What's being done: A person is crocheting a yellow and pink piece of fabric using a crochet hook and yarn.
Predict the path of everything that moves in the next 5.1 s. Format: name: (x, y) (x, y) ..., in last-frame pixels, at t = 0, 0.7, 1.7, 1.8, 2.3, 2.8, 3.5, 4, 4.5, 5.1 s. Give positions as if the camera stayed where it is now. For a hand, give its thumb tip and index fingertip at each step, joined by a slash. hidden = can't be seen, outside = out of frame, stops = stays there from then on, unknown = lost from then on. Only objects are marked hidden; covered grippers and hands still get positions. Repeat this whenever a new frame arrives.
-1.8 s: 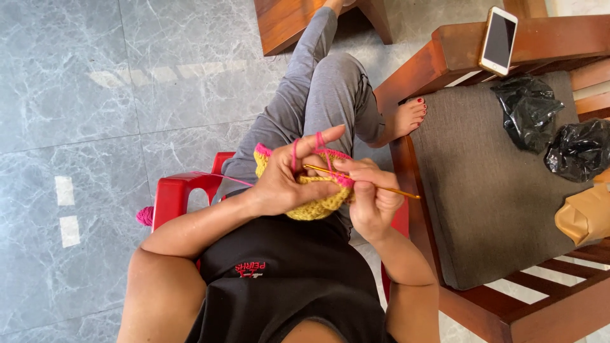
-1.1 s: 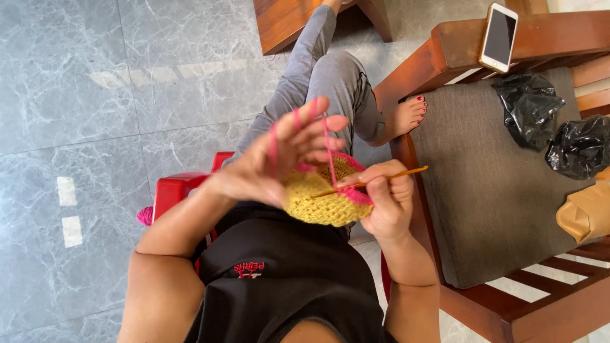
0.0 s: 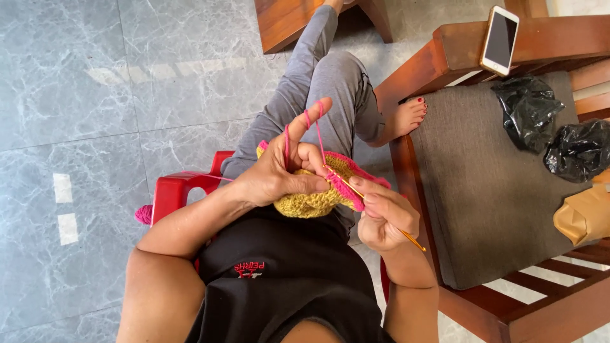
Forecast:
gold crochet hook: (376, 209) (385, 216) (385, 208) (391, 200) (362, 195) (359, 187) (363, 192) (381, 169) (388, 199) (368, 204)
left hand: (326, 192)/(320, 103) (321, 201)/(338, 122) (314, 198)/(340, 129) (321, 199)/(338, 130) (327, 182)/(325, 114) (330, 184)/(324, 109) (329, 184)/(327, 114) (326, 187)/(333, 131) (324, 180)/(333, 138) (323, 180)/(332, 133)
right hand: (372, 213)/(371, 202) (383, 220)/(373, 211) (389, 213)/(374, 207) (397, 202)/(383, 197) (355, 193)/(355, 185) (347, 179)/(345, 171) (348, 184)/(345, 177) (398, 165)/(384, 163) (382, 180)/(377, 186) (362, 208)/(363, 201)

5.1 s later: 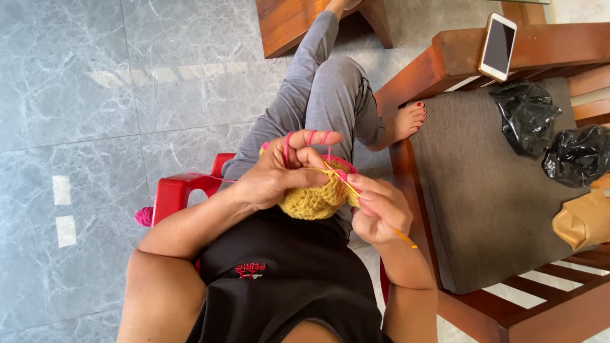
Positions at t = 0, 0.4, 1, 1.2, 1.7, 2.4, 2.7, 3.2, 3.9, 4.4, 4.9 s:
yellow crochet piece with pink edging: (315, 192) (317, 194) (329, 197) (327, 193) (329, 196) (316, 191) (318, 189) (323, 193) (329, 193) (319, 193) (316, 189)
gold crochet hook: (370, 204) (384, 182) (382, 205) (377, 188) (369, 188) (353, 189) (389, 201) (379, 176) (378, 200) (367, 196) (385, 207)
left hand: (325, 180)/(334, 134) (329, 185)/(333, 155) (311, 138)/(312, 124) (278, 142)/(306, 156) (309, 234)/(330, 111) (336, 200)/(320, 113) (328, 187)/(333, 124) (330, 193)/(340, 154) (337, 196)/(332, 120) (331, 182)/(338, 124) (314, 179)/(331, 135)
right hand: (363, 208)/(365, 201) (389, 180)/(365, 173) (392, 197)/(375, 202) (387, 182)/(371, 186) (379, 188)/(366, 186) (346, 194)/(345, 189) (395, 204)/(386, 197) (390, 173)/(379, 172) (381, 199)/(379, 195) (362, 200)/(364, 195) (391, 212)/(385, 204)

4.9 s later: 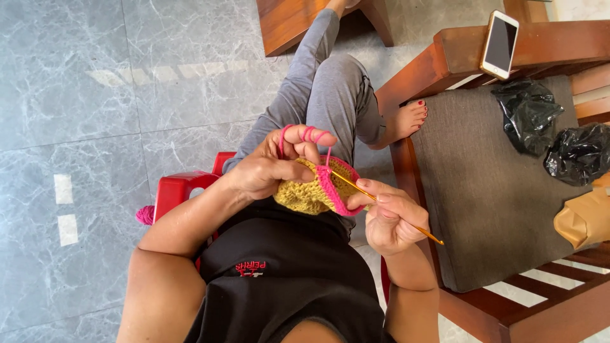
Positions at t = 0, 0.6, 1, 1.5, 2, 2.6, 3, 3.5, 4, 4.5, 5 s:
yellow crochet piece with pink edging: (316, 189) (313, 193) (319, 190) (323, 193) (321, 192) (327, 195) (329, 193) (316, 189) stops
gold crochet hook: (386, 207) (389, 194) (365, 172) (379, 174) (382, 193) (389, 166) (392, 177) (343, 187) (382, 197) (367, 182) (344, 184)
left hand: (315, 179)/(332, 135) (312, 182)/(329, 152) (338, 181)/(340, 146) (312, 147)/(301, 141) (336, 182)/(335, 123) (332, 185)/(343, 145) (328, 183)/(335, 149) (340, 178)/(334, 130) (325, 169)/(323, 145) (341, 191)/(338, 127) (344, 186)/(334, 122)
right hand: (392, 212)/(386, 203) (399, 193)/(388, 189) (369, 168)/(361, 168) (389, 165)/(378, 172) (374, 188)/(372, 183) (404, 162)/(393, 158) (408, 176)/(391, 173) (342, 191)/(331, 185) (379, 200)/(375, 191) (370, 186)/(357, 177) (343, 186)/(335, 181)

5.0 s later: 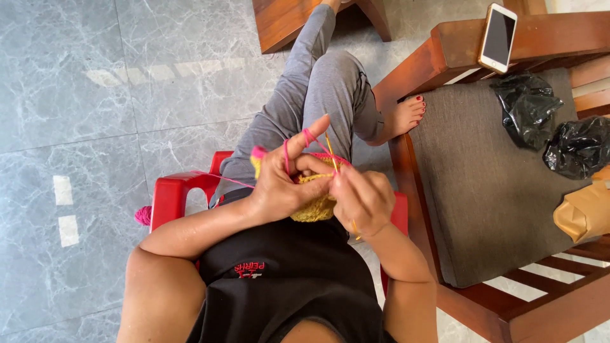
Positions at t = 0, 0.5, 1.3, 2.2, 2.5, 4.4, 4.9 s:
yellow crochet piece with pink edging: (313, 189) (314, 192) (328, 187) (317, 192) (316, 191) (299, 147) (295, 151)
gold crochet hook: (341, 183) (385, 207) (386, 175) (370, 205) (378, 215) (307, 49) (319, 64)
left hand: (341, 185)/(329, 120) (326, 185)/(335, 129) (308, 159)/(295, 169) (324, 180)/(314, 95) (320, 178)/(315, 98) (281, 89)/(284, 93) (286, 96)/(289, 94)
right hand: (340, 185)/(332, 180) (386, 203)/(381, 201) (404, 171)/(389, 172) (373, 205)/(369, 201) (375, 225)/(376, 210) unknown

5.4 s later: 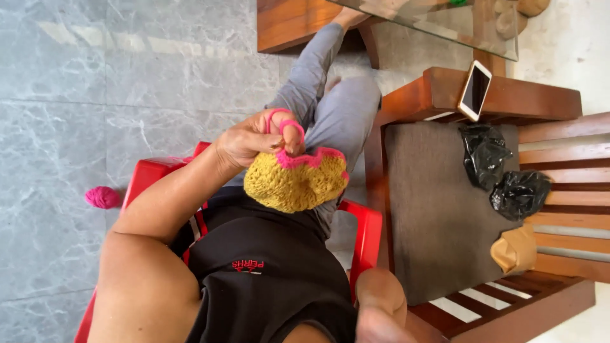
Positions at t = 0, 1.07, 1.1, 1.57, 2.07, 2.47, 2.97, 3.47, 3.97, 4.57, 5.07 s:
yellow crochet piece with pink edging: (295, 179) (330, 166) (330, 166) (324, 161) (316, 156) (323, 144) (309, 152) (309, 180) (315, 178) (321, 185) (312, 183)
gold crochet hook: (291, 146) (345, 100) (345, 100) (331, 92) (314, 84) (346, 75) (358, 108) (371, 180) (361, 175) (388, 164) (346, 179)
left hand: (282, 143)/(290, 142) (319, 110)/(318, 111) (320, 111)/(319, 113) (308, 108)/(309, 108) (294, 106)/(292, 107) (313, 97)/(310, 96) (316, 117)/(316, 114) (341, 167)/(336, 169) (339, 166)/(338, 107) (336, 184)/(352, 138) (337, 174)/(339, 123)
right hand: outside/(368, 307) (395, 144)/(406, 133) (399, 142)/(414, 127) (364, 152)/(366, 134) outside outside (411, 339)/(387, 340) (352, 177)/(340, 157) (351, 169)/(352, 158) (396, 162)/(381, 161) (341, 173)/(338, 169)

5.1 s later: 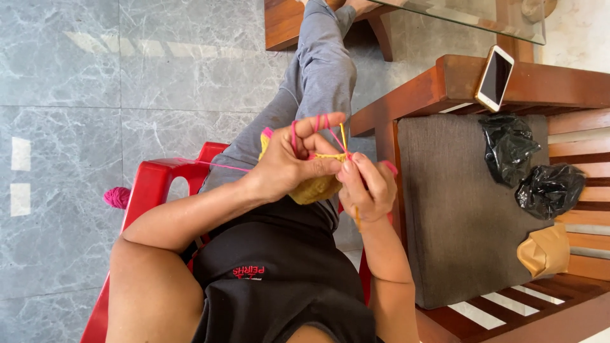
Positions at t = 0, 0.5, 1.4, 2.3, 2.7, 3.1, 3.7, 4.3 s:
yellow crochet piece with pink edging: (315, 179) (323, 185) (336, 189) (326, 190) (324, 189) (336, 166) (312, 171) (311, 177)
gold crochet hook: (351, 175) (403, 189) (382, 176) (395, 201) (406, 194) (406, 177) (356, 162) (351, 169)
left hand: (340, 170)/(342, 116) (336, 172)/(338, 151) (323, 197)/(340, 95) (343, 189)/(338, 106) (339, 179)/(344, 107) (377, 168)/(382, 94) (344, 167)/(332, 93) (339, 171)/(330, 99)
right hand: (345, 169)/(342, 165) (405, 191)/(391, 184) (382, 173)/(371, 172) (390, 194)/(383, 186) (406, 192)/(394, 188) (409, 176)/(406, 173) (347, 166)/(346, 159) (339, 169)/(341, 162)

